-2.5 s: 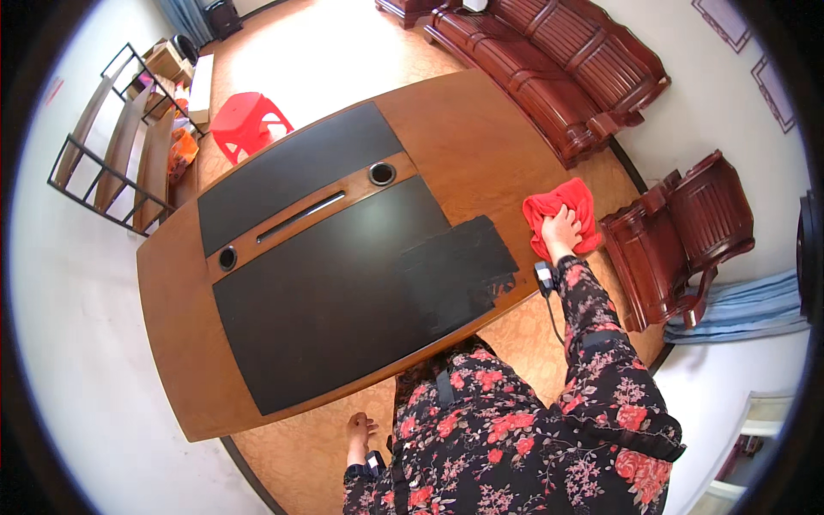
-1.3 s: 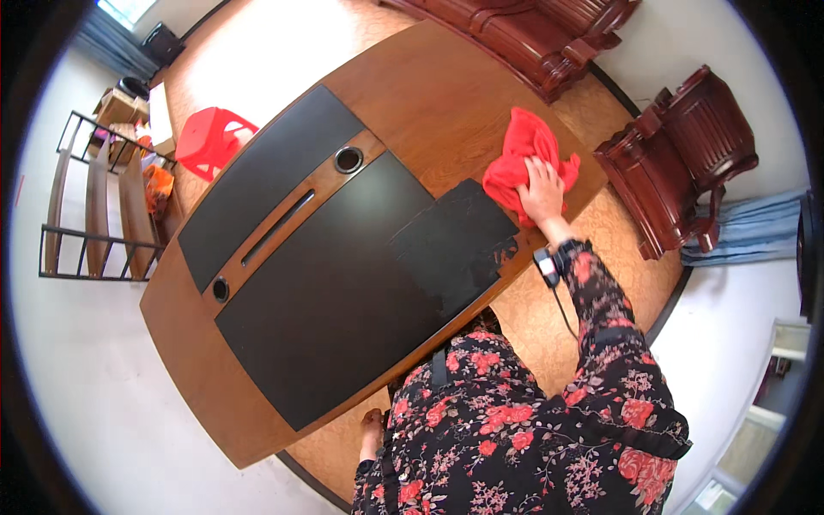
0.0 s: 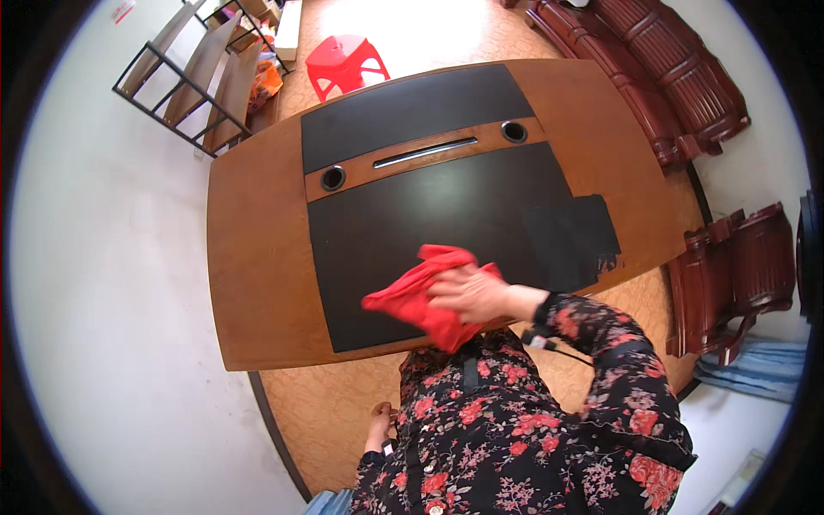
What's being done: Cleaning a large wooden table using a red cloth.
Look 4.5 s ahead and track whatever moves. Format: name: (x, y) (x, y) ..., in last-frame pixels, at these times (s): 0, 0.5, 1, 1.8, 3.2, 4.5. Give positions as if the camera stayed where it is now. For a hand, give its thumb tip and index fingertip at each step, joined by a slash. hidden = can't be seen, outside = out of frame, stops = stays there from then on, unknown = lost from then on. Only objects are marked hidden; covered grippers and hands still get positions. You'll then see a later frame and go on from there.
red cloth: (434, 296) (374, 192) (500, 238) (460, 255) (417, 277) (381, 263)
left hand: (387, 402)/(389, 402) (381, 419)/(385, 419) (277, 371)/(283, 367) (255, 367)/(273, 365) stops
right hand: (462, 315)/(434, 302) (357, 219)/(353, 191) (506, 258)/(491, 234) (478, 276)/(458, 260) (442, 305)/(419, 290) (399, 301)/(376, 280)

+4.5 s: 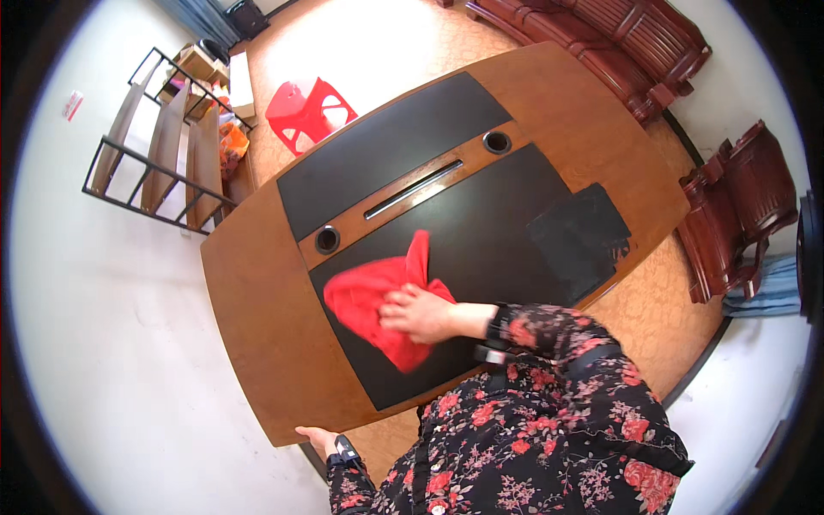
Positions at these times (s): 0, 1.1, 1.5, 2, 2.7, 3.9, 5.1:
red cloth: (388, 304) (447, 223) (360, 380) (312, 290) (401, 311) (477, 247) (493, 266)
left hand: (294, 425)/(313, 424) (300, 426)/(315, 419) (304, 420)/(322, 417) (313, 409)/(332, 412) (325, 396)/(330, 391) (493, 247)/(482, 217) (494, 285)/(501, 255)
right hand: (414, 335)/(387, 322) (456, 243)/(440, 217) (391, 384)/(361, 385) (316, 323)/(298, 305) (417, 329)/(396, 310) (590, 221)/(602, 205) (593, 224)/(605, 209)

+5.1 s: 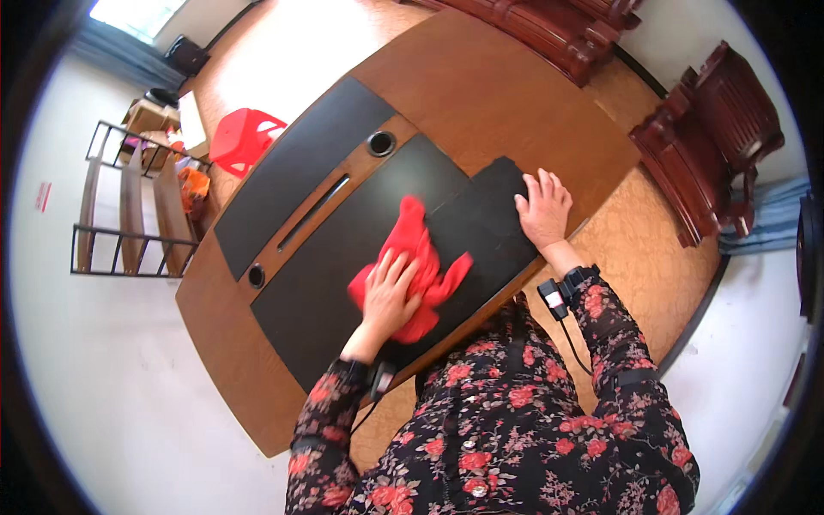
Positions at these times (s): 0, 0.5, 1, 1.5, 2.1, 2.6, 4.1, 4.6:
red cloth: (406, 274) (355, 263) (374, 289) (371, 276) (371, 278) (371, 278) (405, 194) (350, 282)
left hand: (415, 292)/(413, 260) (360, 255)/(339, 239) (381, 297)/(364, 275) (378, 280)/(360, 255) (451, 328)/(467, 300) (437, 331)/(450, 308) (423, 193)/(410, 167) (364, 295)/(352, 269)
right hand: (517, 197)/(528, 177) (503, 199)/(515, 176) (505, 220)/(505, 216) (483, 245)/(483, 240) (435, 282)/(437, 268) (425, 295)/(424, 277) (485, 272)/(482, 256) (493, 260)/(489, 246)

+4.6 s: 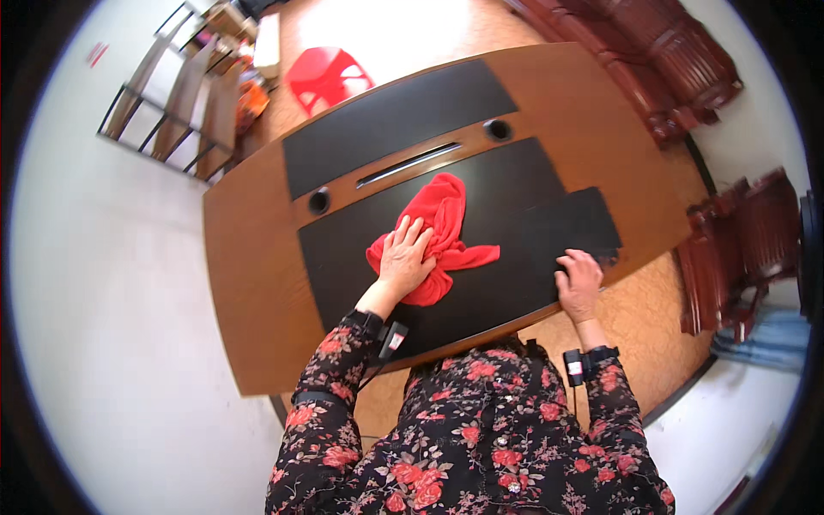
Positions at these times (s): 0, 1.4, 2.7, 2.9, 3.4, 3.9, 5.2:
red cloth: (426, 241) (493, 203) (459, 178) (456, 185) (252, 301) (439, 300) (404, 216)
left hand: (431, 259)/(430, 229) (521, 208)/(517, 187) (485, 181)/(481, 161) (470, 194)/(465, 169) (262, 303)/(247, 296) (445, 327)/(456, 299) (423, 223)/(419, 197)
right hand: (560, 274)/(562, 260) (558, 266)/(562, 257) (560, 268)/(564, 259) (564, 265)/(567, 257) (570, 260)/(573, 252) (576, 256)/(579, 248) (563, 264)/(566, 257)

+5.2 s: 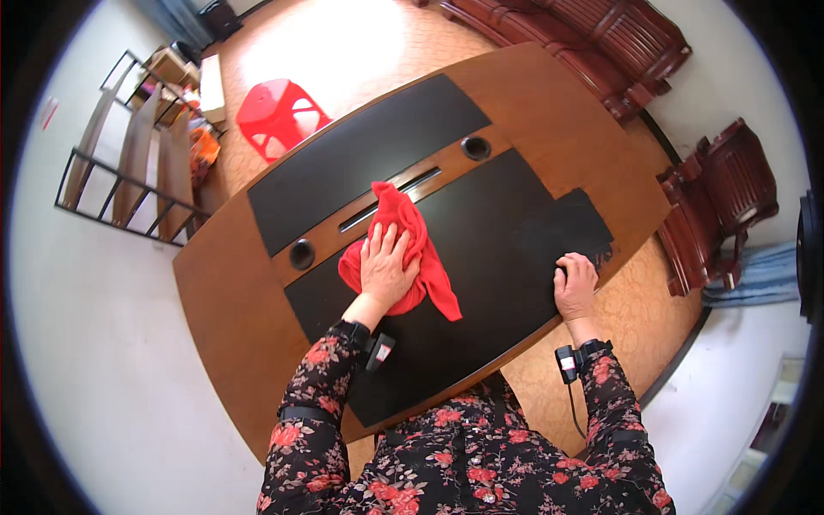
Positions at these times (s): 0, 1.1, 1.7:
red cloth: (395, 255) (522, 196) (276, 326)
left hand: (415, 258)/(406, 232) (538, 211)/(537, 187) (286, 336)/(270, 321)
right hand: (560, 269)/(562, 261) (533, 286)/(536, 273) (472, 329)/(471, 315)

